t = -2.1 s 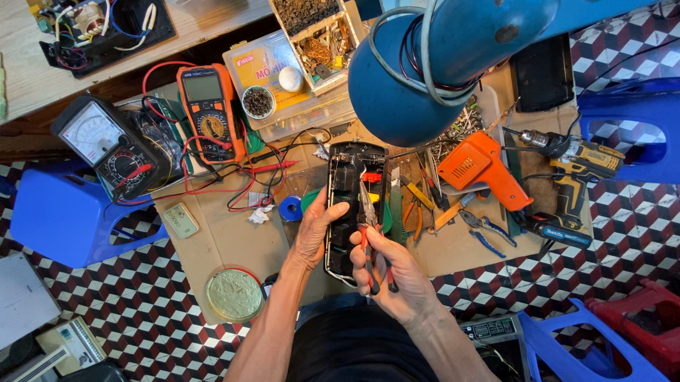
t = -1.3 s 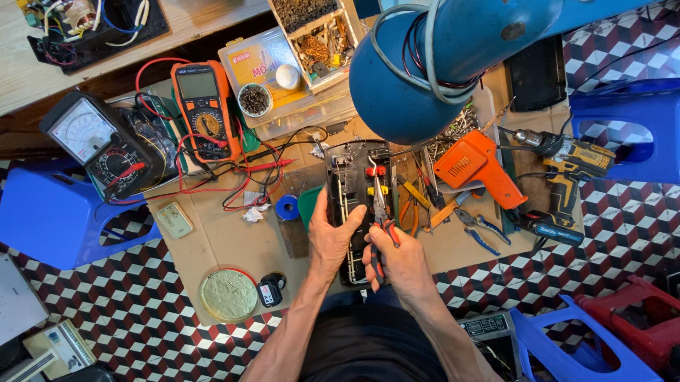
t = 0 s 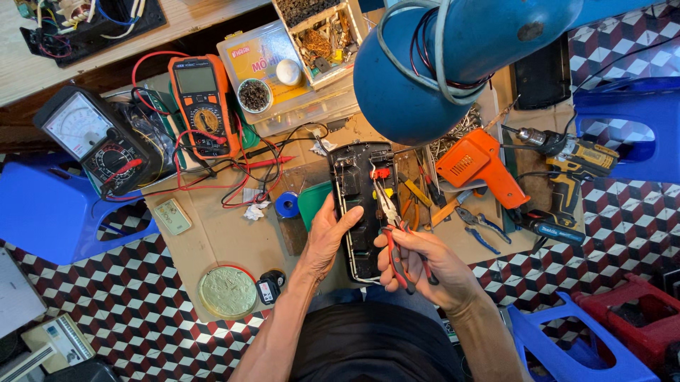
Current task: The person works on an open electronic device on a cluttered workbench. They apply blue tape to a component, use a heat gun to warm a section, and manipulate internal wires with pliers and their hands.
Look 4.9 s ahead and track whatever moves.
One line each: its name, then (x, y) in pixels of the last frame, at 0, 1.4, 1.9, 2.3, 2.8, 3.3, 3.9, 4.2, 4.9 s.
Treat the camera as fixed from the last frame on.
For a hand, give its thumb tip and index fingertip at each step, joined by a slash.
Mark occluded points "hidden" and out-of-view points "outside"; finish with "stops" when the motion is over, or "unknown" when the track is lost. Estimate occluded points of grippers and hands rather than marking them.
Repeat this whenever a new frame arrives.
open black power strip: (365, 210) (368, 212) (368, 212) (367, 212) (368, 212) (366, 208) (366, 209) (363, 205) (345, 187)
red-handled needle-nose pliers: (394, 226) (395, 226) (396, 226) (394, 224) (392, 224) (388, 221) (393, 226) (415, 245) (443, 209)
left hand: (360, 210)/(358, 188) (360, 209)/(360, 185) (359, 209)/(359, 183) (357, 208)/(357, 182) (360, 210)/(355, 180) (362, 208)/(347, 177) (359, 209)/(336, 177) (356, 204)/(340, 175) (355, 191)/(349, 178)
right hand: (401, 230)/(379, 243) (406, 229)/(382, 240) (408, 229)/(382, 241) (405, 224)/(386, 241) (397, 227)/(383, 245) (385, 223)/(376, 240) (388, 231)/(377, 244) (411, 252)/(396, 256) (483, 210)/(498, 193)

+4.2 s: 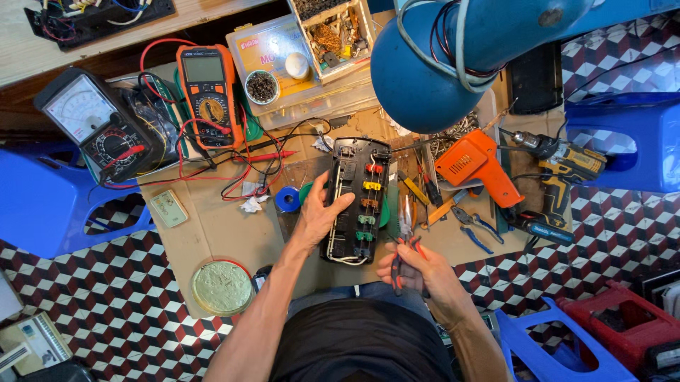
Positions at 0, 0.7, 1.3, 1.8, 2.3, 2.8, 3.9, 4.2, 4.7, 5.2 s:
open black power strip: (356, 202) (340, 182) stops
red-handled needle-nose pliers: (407, 240) (432, 208) (432, 208) (432, 208) (432, 208) (432, 208) hidden hidden hidden hidden
orange soldering gun: (472, 162) (472, 162) (466, 157) (524, 170) (471, 221) (461, 254) (439, 218) (435, 209) (431, 199) (420, 198)
left hand: (352, 198)/(336, 171) (351, 184)/(346, 171) (372, 182)/(368, 178) (368, 177)/(364, 177) (296, 238)/(290, 233) (253, 189)/(237, 188) (354, 203)/(355, 192) (350, 198)/(349, 185) (314, 200)/(317, 187) (282, 198)/(278, 190)
right hand: (405, 245)/(390, 249) (473, 206)/(486, 190) (475, 183)/(496, 143) (517, 207)/(528, 164) (441, 239)/(439, 226) (426, 256)/(434, 237) (413, 235)/(417, 231) (413, 232)/(403, 221) (399, 213)/(399, 207) (393, 214)/(398, 203)

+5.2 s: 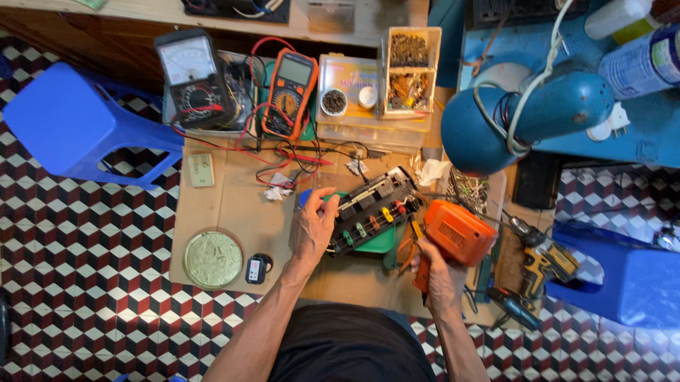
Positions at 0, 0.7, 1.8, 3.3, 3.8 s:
orange soldering gun: (456, 235) (474, 268) (436, 250) (438, 247) (429, 254)
small white cup of metal bits: (334, 103) (343, 113) (377, 207) stops
left hand: (336, 201)/(331, 195) (354, 127)/(338, 100) (378, 222)/(372, 191) stops
right hand: (425, 245)/(427, 240) (441, 268)/(441, 267) (407, 256)/(408, 256) (408, 255)/(405, 253) (400, 262)/(404, 258)

